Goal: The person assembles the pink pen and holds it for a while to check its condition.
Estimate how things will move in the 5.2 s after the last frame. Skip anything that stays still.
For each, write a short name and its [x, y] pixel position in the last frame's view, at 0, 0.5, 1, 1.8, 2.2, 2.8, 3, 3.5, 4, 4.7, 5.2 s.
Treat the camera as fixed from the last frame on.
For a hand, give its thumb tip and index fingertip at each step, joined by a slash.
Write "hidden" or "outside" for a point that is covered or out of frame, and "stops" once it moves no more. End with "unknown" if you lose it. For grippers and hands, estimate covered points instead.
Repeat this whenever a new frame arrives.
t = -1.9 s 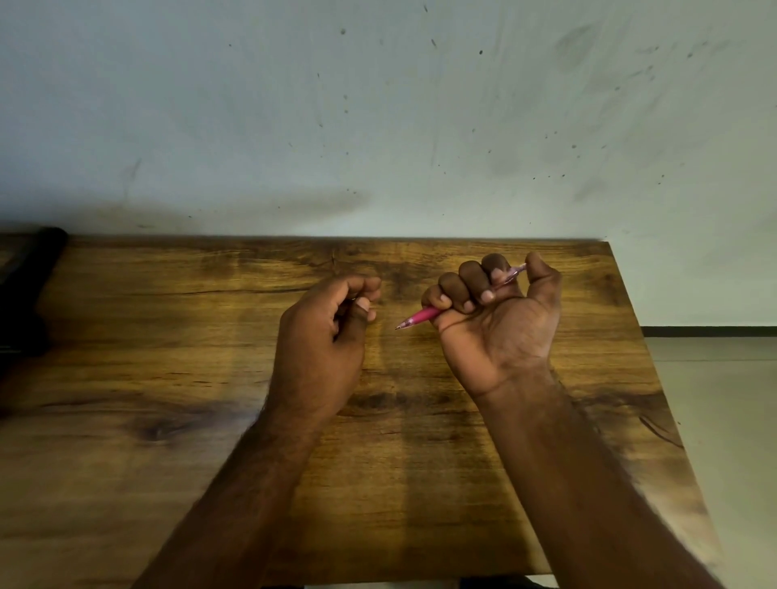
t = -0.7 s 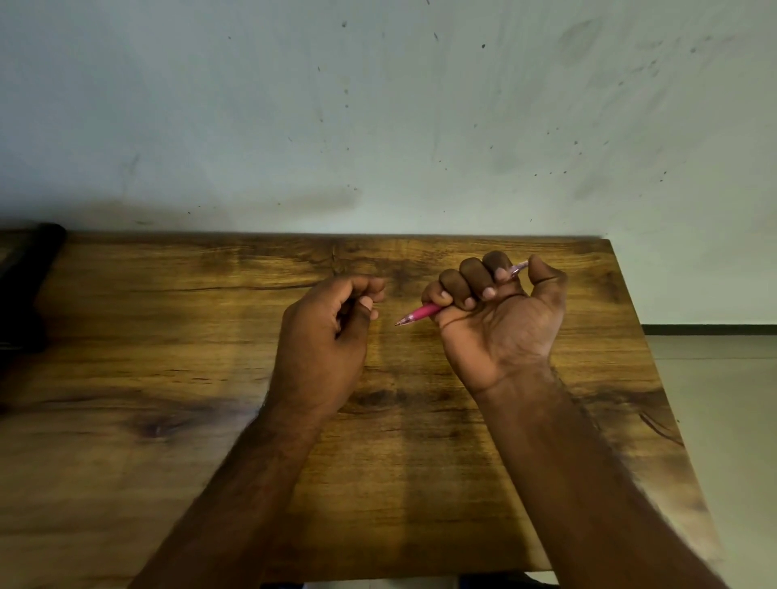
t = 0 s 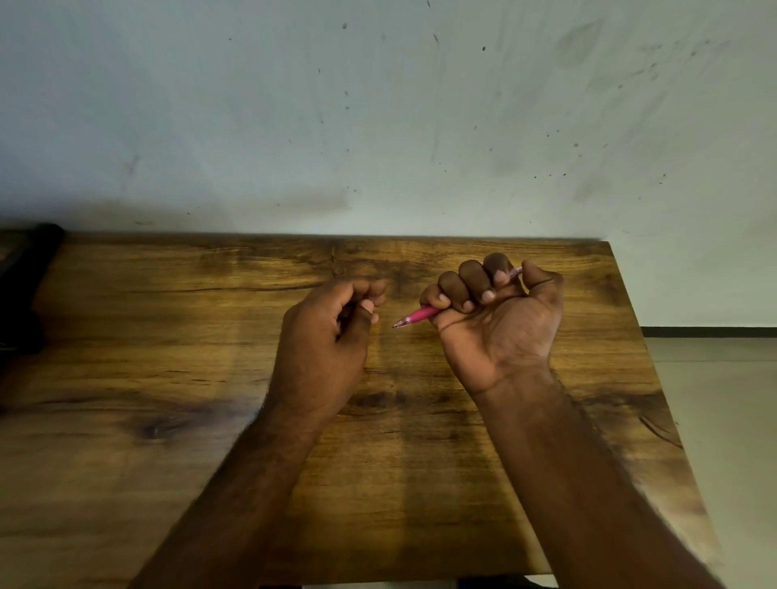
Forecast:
right hand: [521, 260]/[499, 282] [535, 246]/[497, 288] [523, 247]/[500, 295] [524, 247]/[499, 297] [522, 247]/[499, 292] [523, 249]/[498, 292] [517, 250]/[500, 291] [516, 249]/[500, 292] [522, 247]/[499, 293] [514, 249]/[501, 294] [526, 247]/[488, 267]

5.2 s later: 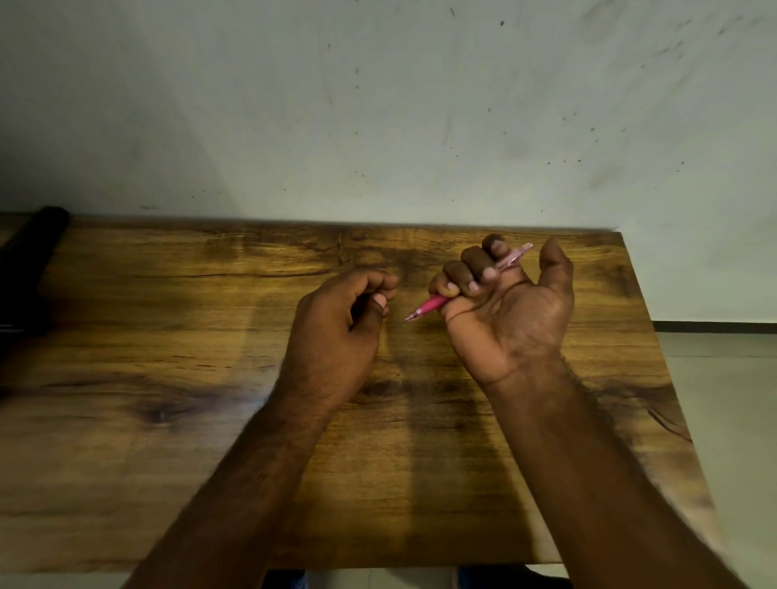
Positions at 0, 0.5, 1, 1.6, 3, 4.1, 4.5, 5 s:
pink pen: [469, 282] [478, 273] [479, 282] stops
right hand: [539, 235]/[499, 254] [568, 228]/[491, 256] [562, 230]/[507, 289] [561, 234]/[512, 289] [559, 235]/[514, 288] [548, 236]/[515, 287] [562, 233]/[513, 285] [549, 231]/[513, 286]

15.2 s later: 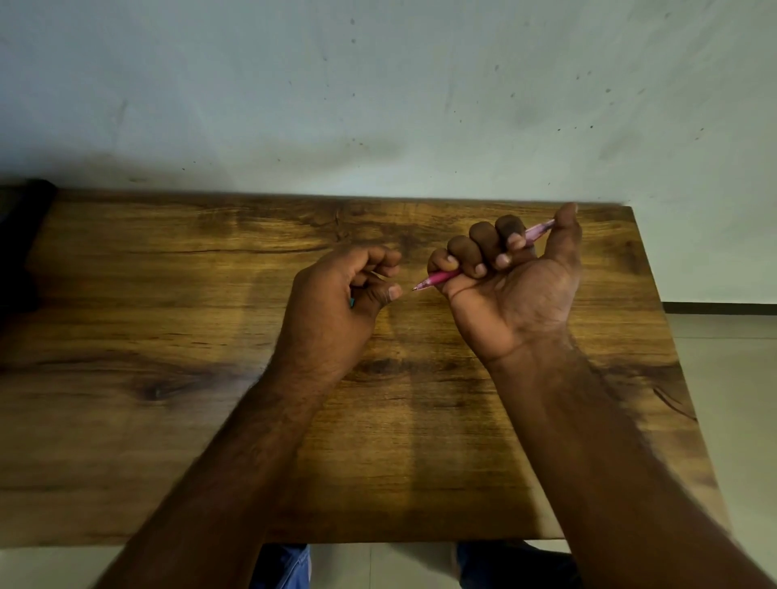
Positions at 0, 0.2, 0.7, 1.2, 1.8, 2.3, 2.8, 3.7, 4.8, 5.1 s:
pink pen: [483, 255] [483, 259] [483, 258] [486, 257] [485, 258] [466, 262] [460, 266] [479, 251] [452, 249] [449, 248]
left hand: [395, 288]/[396, 253] [395, 288]/[396, 253] [391, 287]/[395, 252] [392, 287]/[393, 251] [392, 286]/[393, 251] [392, 287]/[396, 252] [388, 287]/[392, 249] [380, 282]/[386, 246] [373, 283]/[380, 247] [374, 281]/[381, 246]
right hand: [557, 203]/[511, 249] [553, 206]/[516, 252] [551, 212]/[519, 253] [559, 212]/[521, 252] [558, 215]/[519, 256] [530, 200]/[489, 254] [519, 203]/[484, 252] [557, 196]/[505, 243] [500, 172]/[451, 244] [493, 173]/[449, 245]

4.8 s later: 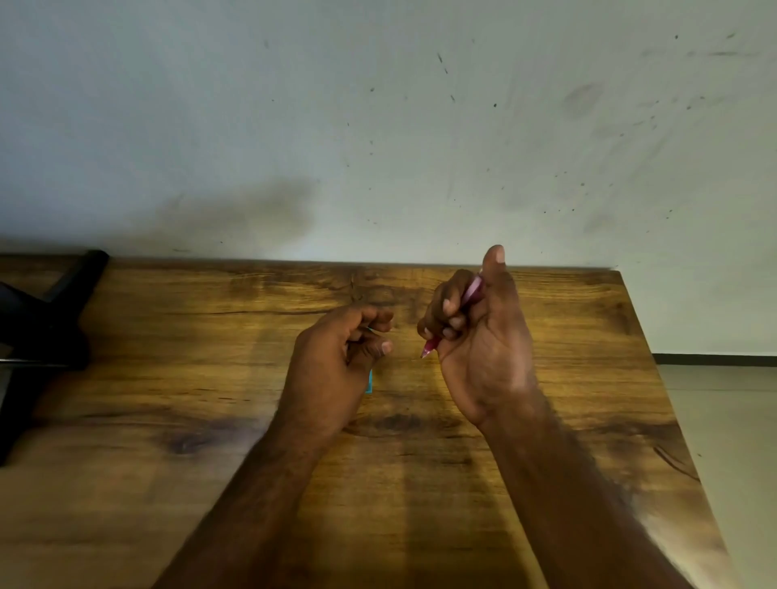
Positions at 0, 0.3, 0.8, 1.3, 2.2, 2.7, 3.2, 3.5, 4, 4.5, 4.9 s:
pink pen: [452, 318] [449, 318] [452, 316] [459, 319] [468, 323] stops
right hand: [490, 254]/[451, 315] [485, 256]/[449, 315] [494, 252]/[454, 311] [513, 267]/[483, 308] [524, 282]/[500, 320] [535, 278]/[504, 323] [533, 279]/[504, 321] [532, 279]/[503, 319] [537, 277]/[500, 318] [532, 277]/[500, 316] [530, 277]/[499, 318]

